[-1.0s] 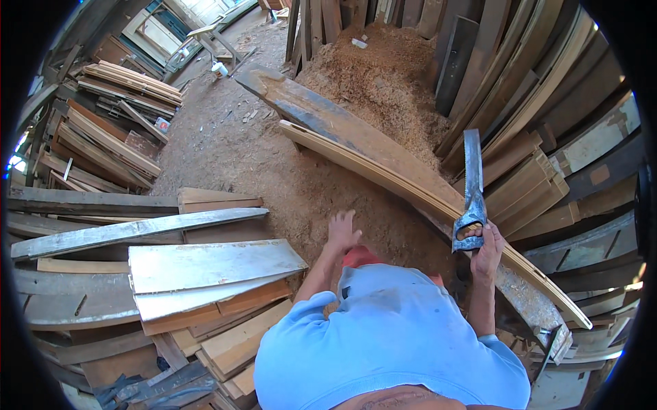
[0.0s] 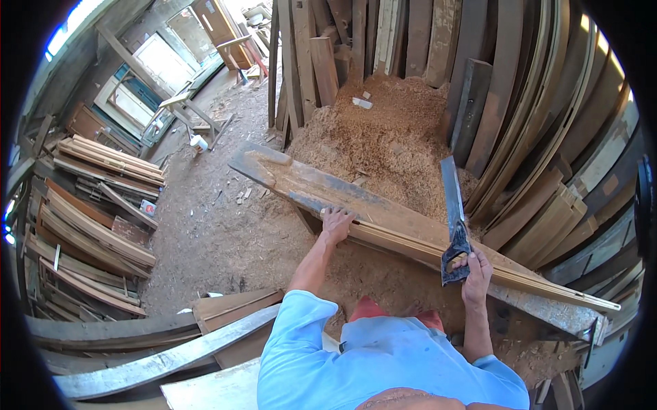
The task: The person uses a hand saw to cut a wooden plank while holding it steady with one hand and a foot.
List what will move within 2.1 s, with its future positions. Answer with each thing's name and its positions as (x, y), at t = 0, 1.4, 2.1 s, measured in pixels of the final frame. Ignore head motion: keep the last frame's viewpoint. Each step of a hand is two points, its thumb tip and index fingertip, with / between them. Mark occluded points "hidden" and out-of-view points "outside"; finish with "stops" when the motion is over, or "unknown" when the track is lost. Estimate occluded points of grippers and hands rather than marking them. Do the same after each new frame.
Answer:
hand saw with dark handle: (456, 225) (364, 238) (368, 230)
long light wooden plank: (435, 253) (422, 224) (419, 223)
left hand: (348, 228)/(352, 217) (365, 208)/(372, 201) (364, 210)/(372, 202)
right hand: (473, 253)/(466, 246) (354, 263)/(368, 259) (360, 257)/(371, 252)

